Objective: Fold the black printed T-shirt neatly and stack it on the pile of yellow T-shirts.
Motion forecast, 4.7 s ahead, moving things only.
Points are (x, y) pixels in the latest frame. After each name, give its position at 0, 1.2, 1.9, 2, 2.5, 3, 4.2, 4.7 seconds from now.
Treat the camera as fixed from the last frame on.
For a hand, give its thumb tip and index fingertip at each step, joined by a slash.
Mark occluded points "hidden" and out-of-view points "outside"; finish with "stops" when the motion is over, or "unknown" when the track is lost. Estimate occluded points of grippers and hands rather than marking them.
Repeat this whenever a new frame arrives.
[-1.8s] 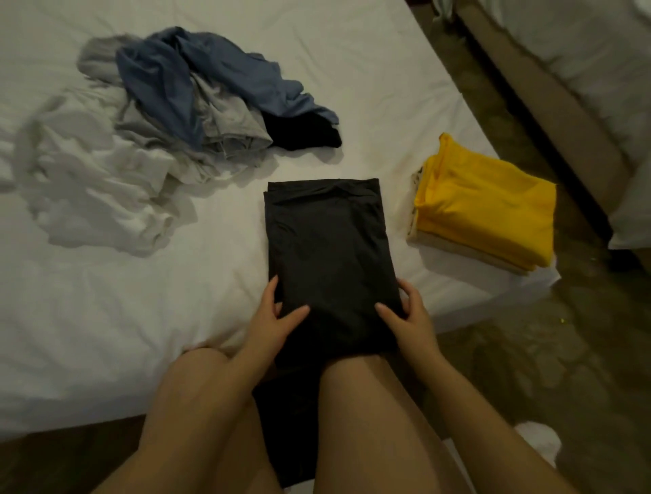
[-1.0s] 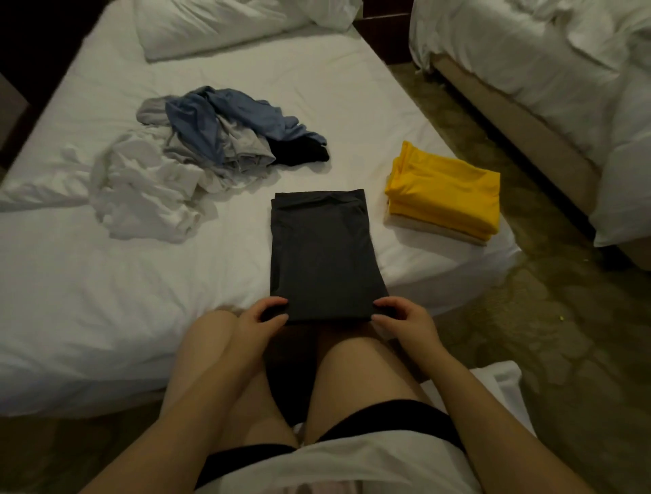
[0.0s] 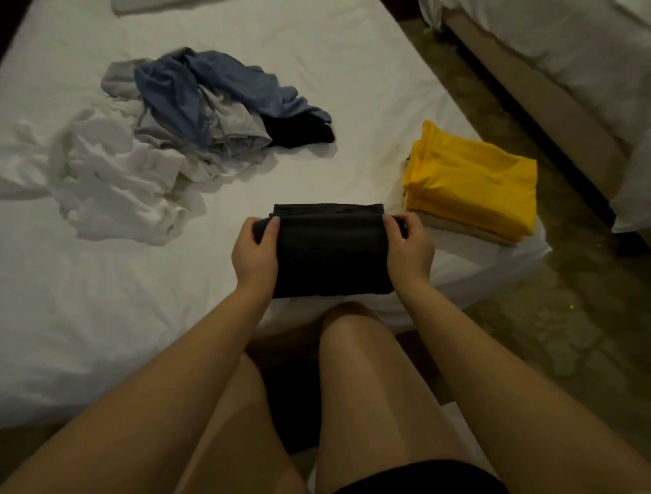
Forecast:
dark gray T-shirt: (331, 252) (328, 238) (327, 238) (327, 237) (329, 237) (327, 232) (489, 159) (474, 171)
left hand: (273, 216)/(274, 230) (278, 252)/(277, 263) (273, 263)/(276, 264) (276, 265)/(276, 268) (275, 252)/(264, 248) (297, 246)/(292, 209) (441, 165)/(432, 133) (450, 164)/(445, 145)
right hand: (388, 214)/(385, 221) (371, 275)/(391, 257) (376, 273)/(385, 270) (376, 270)/(383, 266) (385, 253)/(391, 250) (354, 235)/(365, 201) (502, 177)/(526, 159) (460, 161)/(472, 144)

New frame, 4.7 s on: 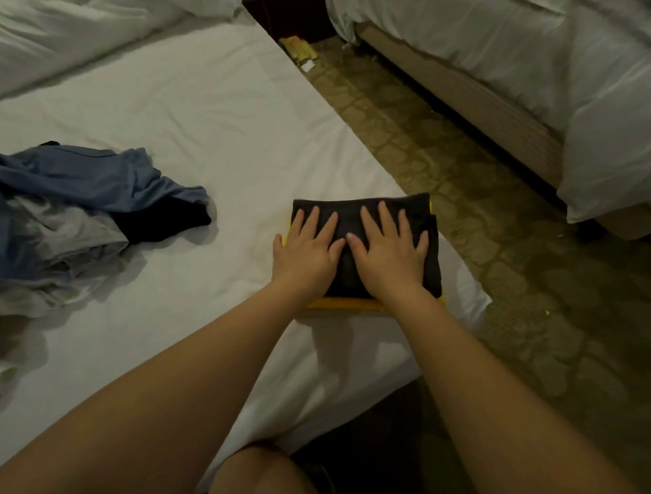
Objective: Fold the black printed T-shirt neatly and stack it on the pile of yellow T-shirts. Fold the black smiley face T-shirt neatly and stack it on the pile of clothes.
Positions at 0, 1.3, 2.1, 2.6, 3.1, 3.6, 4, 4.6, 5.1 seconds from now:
dark gray T-shirt: (361, 247) hidden hidden (362, 261) stops
black smiley face T-shirt: (161, 219) (182, 215) outside outside hidden outside (26, 311) hidden hidden
blue garment: (86, 181) (86, 181) outside (153, 273) stops
light gray garment: (66, 236) (66, 236) outside hidden hidden hidden hidden hidden hidden
left hand: (341, 233)/(334, 206) (2, 294)/outside outside unknown
right hand: (350, 228)/(365, 200) (101, 233)/(104, 220) outside unknown

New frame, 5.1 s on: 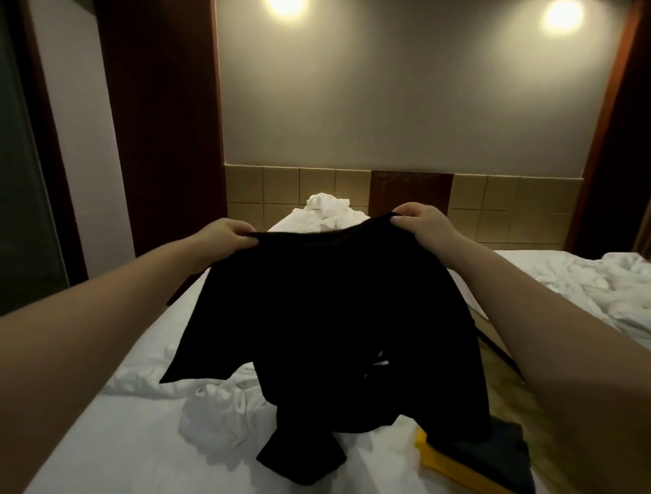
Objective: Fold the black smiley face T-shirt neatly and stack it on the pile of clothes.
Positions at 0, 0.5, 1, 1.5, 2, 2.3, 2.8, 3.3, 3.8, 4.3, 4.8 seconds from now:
black smiley face T-shirt: (336, 331) (325, 463) outside outside outside outside (336, 410) (330, 249) (329, 279) (319, 266) (313, 276)
left hand: (257, 242)/(265, 244) (271, 421)/(276, 419) (242, 461)/(247, 472) (251, 485)/(253, 493) outside (260, 477)/(265, 478) (277, 323)/(274, 332) (233, 93)/(241, 102) (247, 141)/(242, 158) (227, 129)/(230, 136) (202, 141)/(216, 159)
right hand: (390, 216)/(385, 215) (408, 397)/(396, 376) outside outside outside (400, 491)/outside (414, 319)/(418, 341) (436, 58)/(454, 96) (436, 142)/(434, 146) (407, 132)/(404, 137) (424, 170)/(419, 173)

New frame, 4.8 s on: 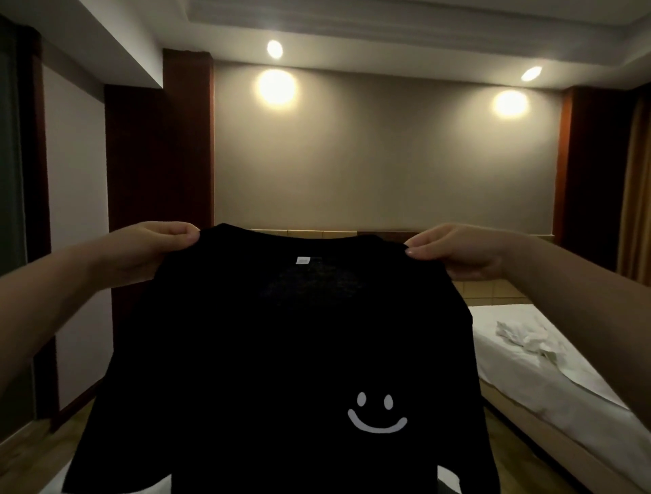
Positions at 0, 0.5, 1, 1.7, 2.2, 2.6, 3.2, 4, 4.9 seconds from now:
black smiley face T-shirt: (300, 372) (305, 372) (300, 400) outside outside outside (296, 353) (354, 393) (350, 343)
left hand: (192, 242)/(205, 251) (216, 254)/(234, 257) (242, 283)/(247, 297) (257, 407)/(262, 439) (267, 426)/(283, 426) (260, 376)/(286, 375) (256, 270)/(269, 269) (310, 395)/(305, 418) (214, 228)/(215, 255)
right hand: (404, 257)/(400, 262) (383, 232)/(381, 247) (374, 267)/(372, 277) (272, 402)/(272, 444) (266, 432)/(246, 443) (269, 382)/(269, 377) (283, 188)/(295, 201) (344, 215)/(348, 216) (403, 165)/(409, 162)

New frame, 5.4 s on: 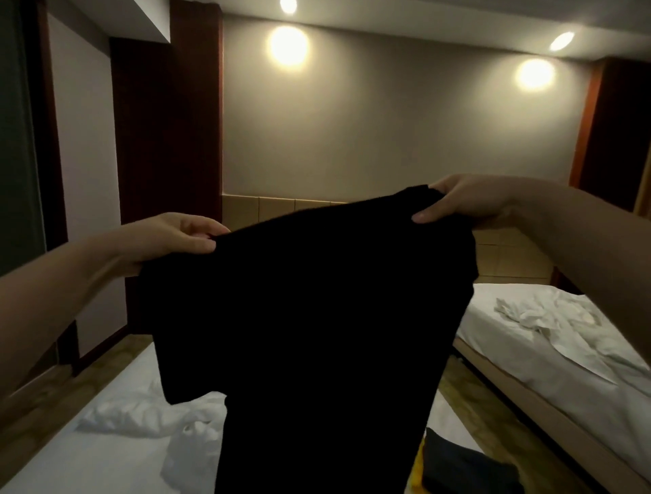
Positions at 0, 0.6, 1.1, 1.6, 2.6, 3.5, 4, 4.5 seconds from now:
black smiley face T-shirt: (325, 336) (318, 388) (335, 358) (325, 337) (339, 238) outside outside outside
left hand: (201, 255)/(234, 245) (219, 273)/(226, 275) (224, 254)/(226, 257) (207, 245)/(211, 251) (260, 193)/(268, 194) outside outside outside
right hand: (414, 233)/(407, 226) (368, 267)/(359, 273) (373, 237)/(374, 216) (387, 240)/(388, 232) (375, 170)/(385, 160) outside outside outside

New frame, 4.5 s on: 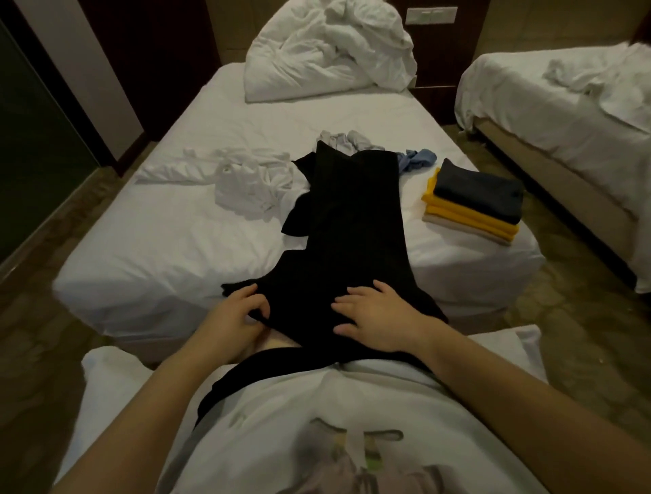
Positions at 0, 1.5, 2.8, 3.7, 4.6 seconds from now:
black smiley face T-shirt: (351, 255) (367, 256) (380, 216) (367, 232) (370, 227)
left hand: (262, 318)/(272, 322) (344, 326)/(355, 314) (344, 181)/(357, 188) (340, 190)/(338, 189) (333, 260)/(332, 267)
right hand: (335, 321)/(329, 301) (436, 349)/(431, 316) (414, 185)/(415, 198) (386, 182)/(392, 178) (428, 268)/(427, 259)

